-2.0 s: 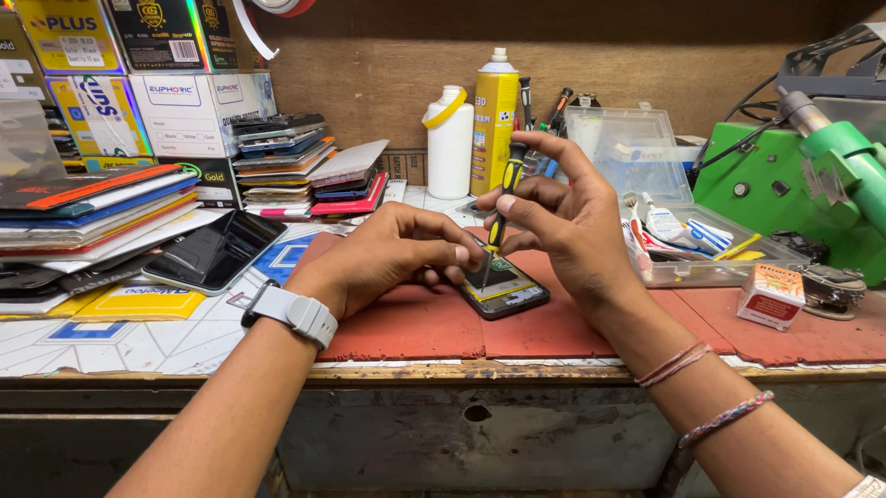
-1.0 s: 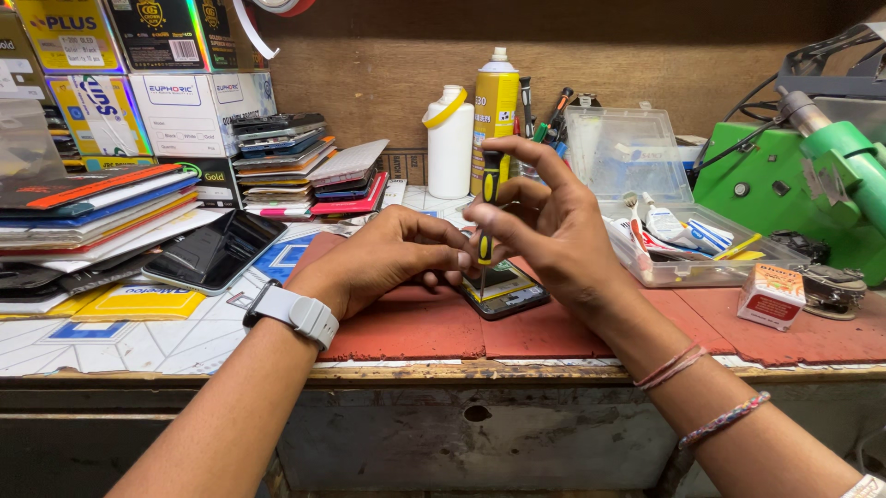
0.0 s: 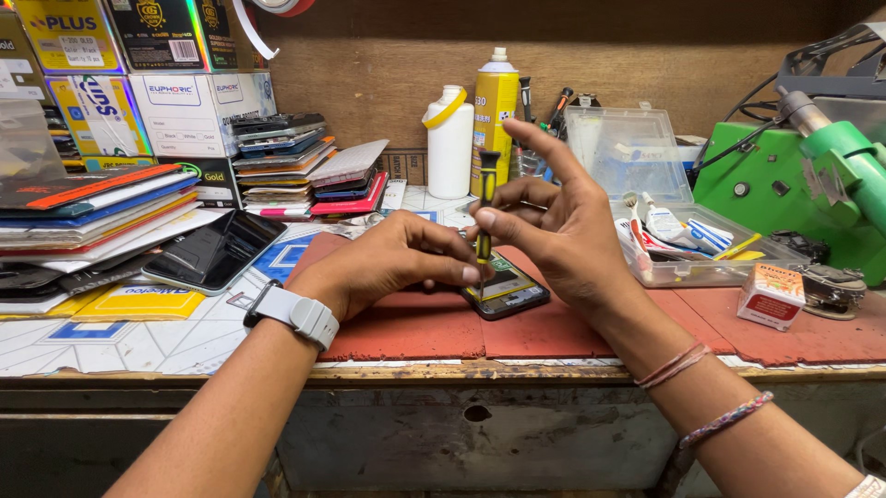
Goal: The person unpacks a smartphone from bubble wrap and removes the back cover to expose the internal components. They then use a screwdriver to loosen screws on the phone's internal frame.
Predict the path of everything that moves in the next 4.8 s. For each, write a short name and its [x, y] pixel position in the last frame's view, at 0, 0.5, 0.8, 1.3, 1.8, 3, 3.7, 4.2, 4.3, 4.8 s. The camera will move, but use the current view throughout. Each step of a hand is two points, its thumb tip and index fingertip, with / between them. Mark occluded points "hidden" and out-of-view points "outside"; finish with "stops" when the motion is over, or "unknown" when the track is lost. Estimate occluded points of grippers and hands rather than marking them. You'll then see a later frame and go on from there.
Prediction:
yellow and black screwdriver: [486, 225] [492, 225] [487, 225] [483, 225] [498, 217] [491, 226] [489, 227] [524, 208] stops
left hand: [471, 279]/[480, 274] [480, 288]/[478, 287] [478, 296]/[489, 288] [465, 297]/[483, 285] [465, 291]/[480, 285] [468, 292]/[478, 286] [468, 288]/[478, 278] [471, 307]/[482, 296] [474, 308]/[482, 299] [470, 289]/[474, 288]
right hand: [486, 219]/[504, 130] [481, 221]/[492, 135] [488, 218]/[505, 132] [487, 217]/[485, 140] [504, 201]/[512, 136] [497, 214]/[499, 146] [489, 232]/[499, 131] [528, 208]/[546, 128] [529, 206]/[548, 131] [530, 206]/[546, 137]

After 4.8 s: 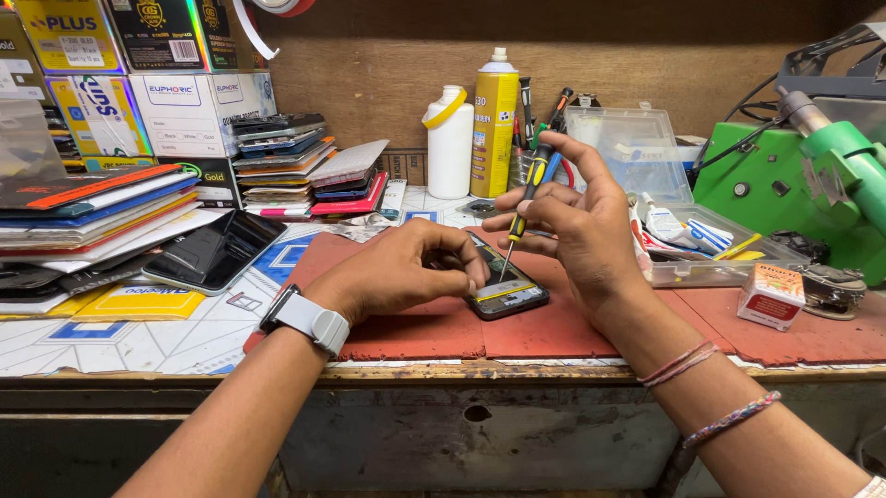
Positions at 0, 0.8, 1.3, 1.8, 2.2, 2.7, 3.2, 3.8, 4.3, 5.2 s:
yellow and black screwdriver: [522, 213] [494, 226] [494, 225] [488, 227] [485, 228] [485, 227] [488, 227] [496, 218] [490, 229] [488, 230]
left hand: [469, 289]/[473, 288] [460, 285]/[478, 268] [458, 283]/[478, 267] [461, 284]/[476, 274] [460, 283]/[474, 274] [460, 283]/[474, 275] [457, 280]/[475, 275] [458, 279]/[476, 275] [461, 277]/[479, 272] [460, 278]/[478, 267]
right hand: [529, 206]/[546, 137] [495, 228]/[504, 149] [493, 230]/[503, 148] [485, 229]/[501, 135] [479, 231]/[493, 133] [480, 233]/[490, 136] [477, 240]/[489, 135] [504, 224]/[511, 129] [498, 236]/[495, 145] [483, 234]/[485, 150]

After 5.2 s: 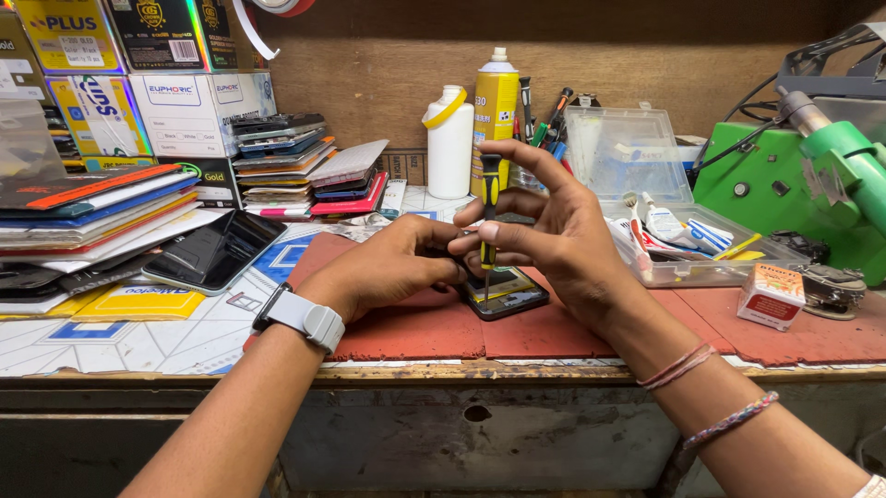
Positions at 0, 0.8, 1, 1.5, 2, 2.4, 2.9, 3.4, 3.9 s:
left hand: [461, 277]/[478, 267] [459, 278]/[473, 267] [459, 279]/[475, 278] [458, 276]/[473, 271] [474, 282]/[489, 279] [482, 258]/[499, 261] [483, 255]/[503, 248] [477, 238]/[491, 243] [480, 242]/[492, 248]
right hand: [484, 234]/[486, 149] [488, 229]/[483, 144] [483, 223]/[488, 150] [486, 221]/[478, 144] [485, 215]/[487, 138] [491, 211]/[485, 144] [494, 196]/[482, 145] [508, 194]/[476, 145] [531, 214]/[490, 161]

